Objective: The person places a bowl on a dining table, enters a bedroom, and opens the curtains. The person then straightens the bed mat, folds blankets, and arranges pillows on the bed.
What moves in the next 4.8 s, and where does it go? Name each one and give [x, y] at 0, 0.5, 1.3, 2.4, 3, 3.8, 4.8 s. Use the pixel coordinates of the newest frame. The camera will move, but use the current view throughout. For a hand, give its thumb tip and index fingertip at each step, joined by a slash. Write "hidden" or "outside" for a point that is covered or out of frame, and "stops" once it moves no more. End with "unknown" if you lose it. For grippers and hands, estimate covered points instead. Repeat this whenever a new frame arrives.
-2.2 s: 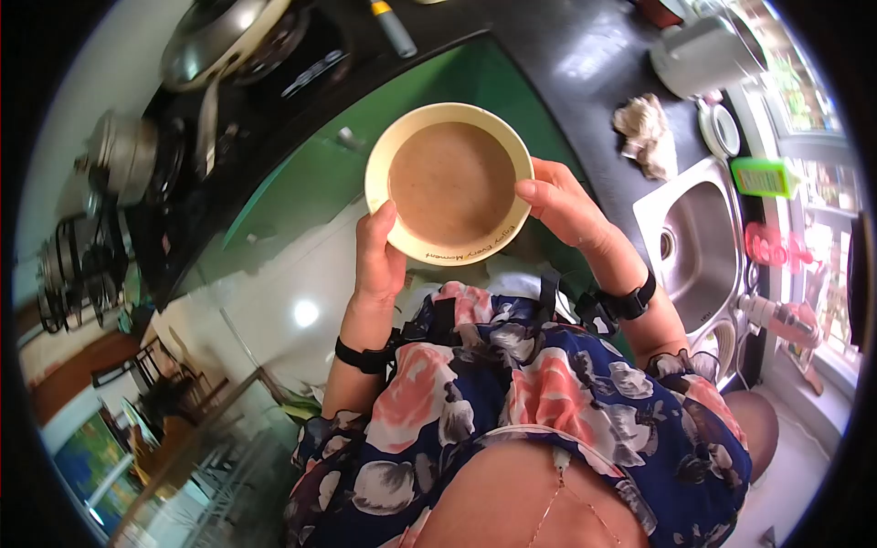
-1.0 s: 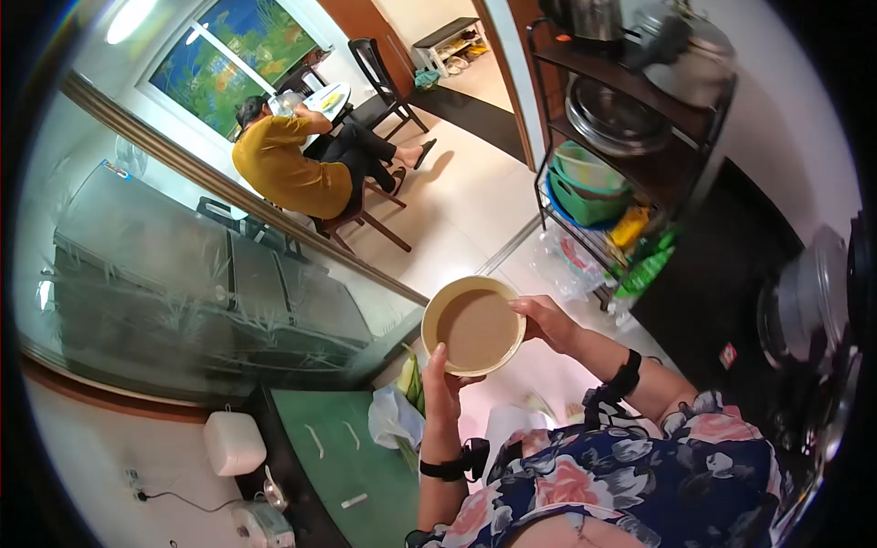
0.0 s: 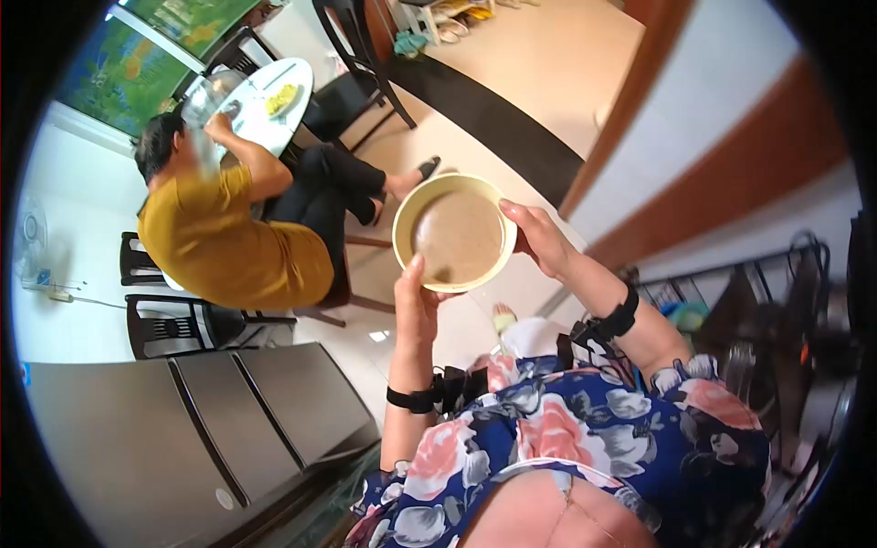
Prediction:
yellow bowl: [455, 233] [409, 166] [323, 83] [298, 90] [298, 90] [298, 90] hidden
left hand: [417, 252]/[436, 238] [352, 185]/[378, 173] [306, 71]/[318, 74] [297, 72]/[312, 77] [386, 69]/[394, 81] [575, 11]/[573, 18] outside/[661, 2]
right hand: [507, 196]/[482, 209] [451, 104]/[435, 139] [326, 38]/[328, 52] [310, 50]/[313, 60] outside unknown

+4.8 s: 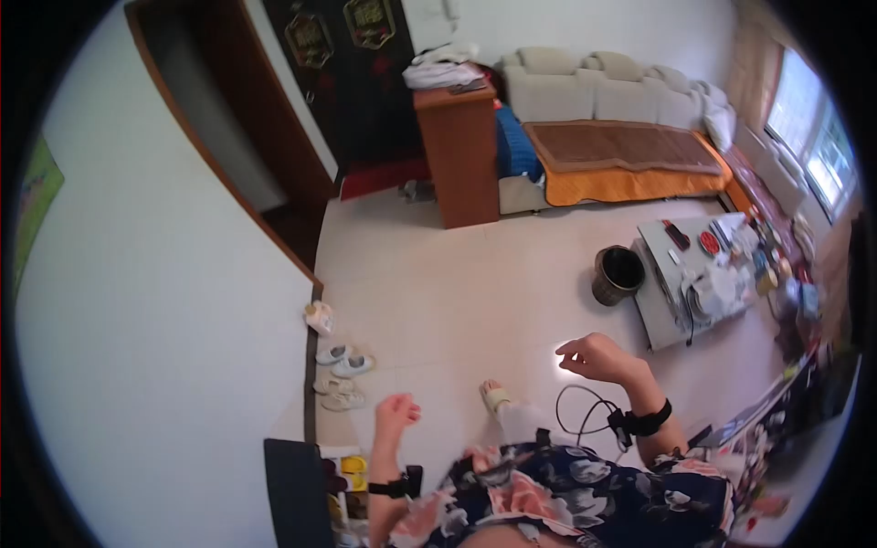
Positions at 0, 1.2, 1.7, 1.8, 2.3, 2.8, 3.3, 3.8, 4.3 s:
left hand: [409, 384]/[414, 388] [244, 159]/[223, 160] [223, 158]/[208, 158] [220, 161]/[209, 156] [210, 167]/[205, 156] [195, 173]/[187, 165] [176, 237]/[178, 246] [159, 283]/[161, 285] [130, 310]/[132, 310]
right hand: [568, 359]/[564, 352] [343, 127]/[341, 127] [294, 125]/[292, 127] [278, 133]/[277, 135] [226, 164]/[225, 168] [201, 179]/[202, 183] [196, 214]/[196, 216] [171, 229]/[174, 228] [116, 275]/[118, 276]

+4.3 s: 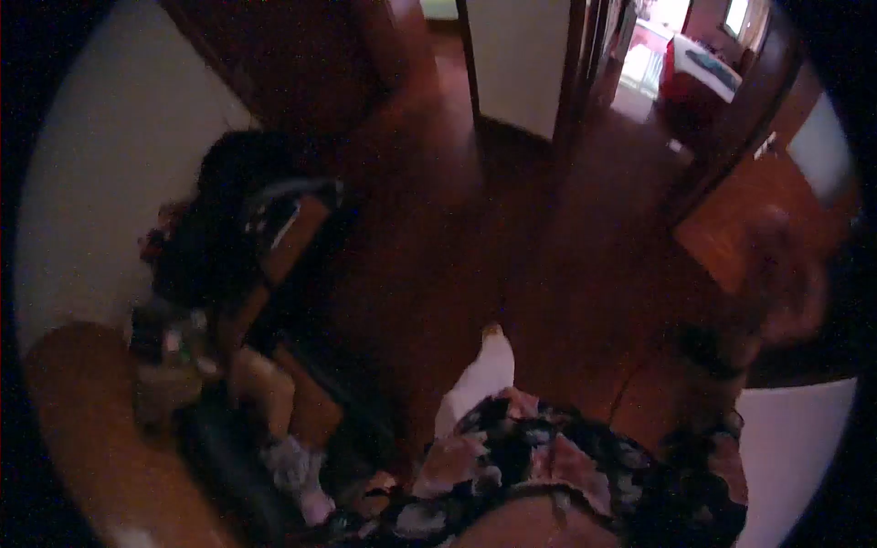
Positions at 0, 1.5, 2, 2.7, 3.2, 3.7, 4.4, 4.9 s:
left hand: [412, 413]/[414, 417] [408, 25]/[406, 28] [402, 13]/[400, 14] outside outside outside outside outside
right hand: [588, 344]/[588, 348] outside outside outside outside outside [517, 17]/[521, 20] [534, 10]/[535, 12]

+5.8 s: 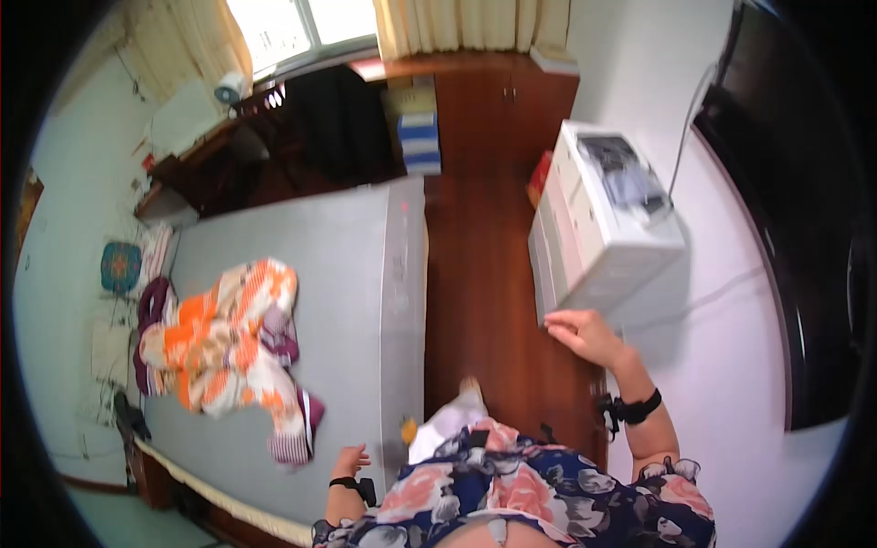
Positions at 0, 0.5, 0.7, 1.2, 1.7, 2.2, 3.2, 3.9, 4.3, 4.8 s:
cream curtain: [473, 27] [473, 27] [473, 27] [473, 27] outside outside [466, 7] [342, 66] stops
left hand: [363, 438]/[365, 444] [381, 44]/[377, 44] [387, 30]/[376, 31] outside outside outside/[477, 0] [365, 35]/[368, 35] [308, 85]/[307, 90] [324, 109]/[325, 115] [362, 149]/[360, 156]
right hand: [555, 326]/[550, 316] [472, 46]/[469, 41] [454, 31]/[456, 23] outside outside outside outside [319, 61]/[317, 63] [307, 23]/[305, 22] [332, 46]/[331, 46]

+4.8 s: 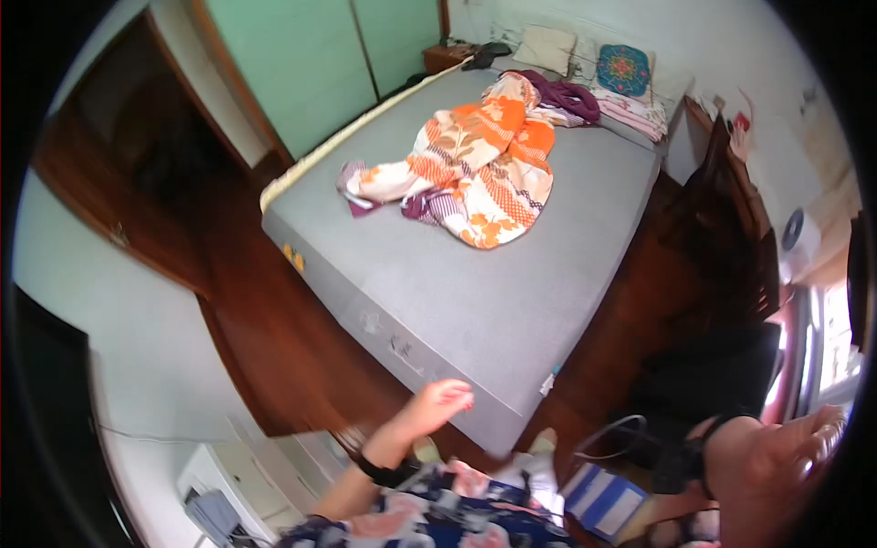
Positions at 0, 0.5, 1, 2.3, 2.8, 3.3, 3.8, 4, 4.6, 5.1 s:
orange, white and purple patterned blanket: [480, 158] [480, 158] [480, 158] [482, 171] [418, 126] [421, 129] [375, 90] [397, 108] [417, 79] [426, 115]
left hand: [466, 394]/[470, 387] [309, 352]/[317, 354] [266, 261]/[272, 265] [234, 194]/[236, 199] [256, 155]/[259, 159] [246, 128]/[250, 131] [300, 92]/[303, 100] [322, 75]/[325, 89] [316, 27]/[323, 26] [355, 44]/[361, 44]
right hand: [623, 452]/[608, 447] [320, 208]/[312, 186] [380, 278]/[384, 283] [332, 192]/[348, 183] [257, 158]/[261, 155] [268, 169]/[271, 168] [248, 81]/[249, 84] [243, 62]/[242, 68] [294, 63]/[299, 64] [307, 76]/[309, 77]

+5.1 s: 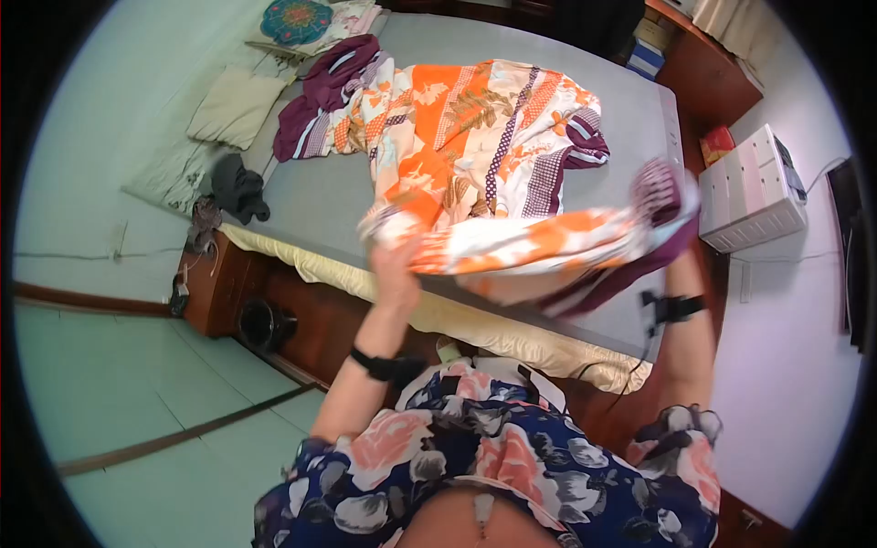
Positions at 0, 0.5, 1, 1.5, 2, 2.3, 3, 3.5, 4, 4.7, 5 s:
orange, white and purple patterned blanket: [473, 158] [513, 156] [443, 155] [340, 149] [350, 137] [327, 136] [292, 149] [312, 153] [315, 153] [296, 129] [296, 129]
dark gray garment: [238, 188] [238, 188] [238, 188] [238, 188] [238, 188] [238, 188] [238, 182] [197, 211] [201, 211] [165, 261] [183, 268]
brown patterned cloth: [203, 222] [203, 222] [203, 222] [203, 222] [203, 222] [203, 222] [203, 222] [203, 222] [189, 233] [193, 259] [208, 271]
left hand: [418, 232]/[412, 220] [660, 359]/[655, 338] [524, 341]/[515, 321] [300, 157]/[331, 155] [300, 166]/[298, 156] [277, 212]/[286, 217] [231, 185]/[227, 192] [192, 211]/[184, 216] [199, 209]/[199, 213] [168, 265]/[164, 268] [187, 271]/[180, 275]
right hand: [652, 218]/[662, 196] [746, 265]/[745, 245] [487, 255]/[492, 249] [349, 269]/[350, 274] [383, 150]/[387, 144] [310, 162]/[315, 157] [264, 168]/[264, 168] [283, 172]/[288, 167] [286, 176]/[291, 172] [248, 145]/[255, 140] [241, 122]/[260, 121]

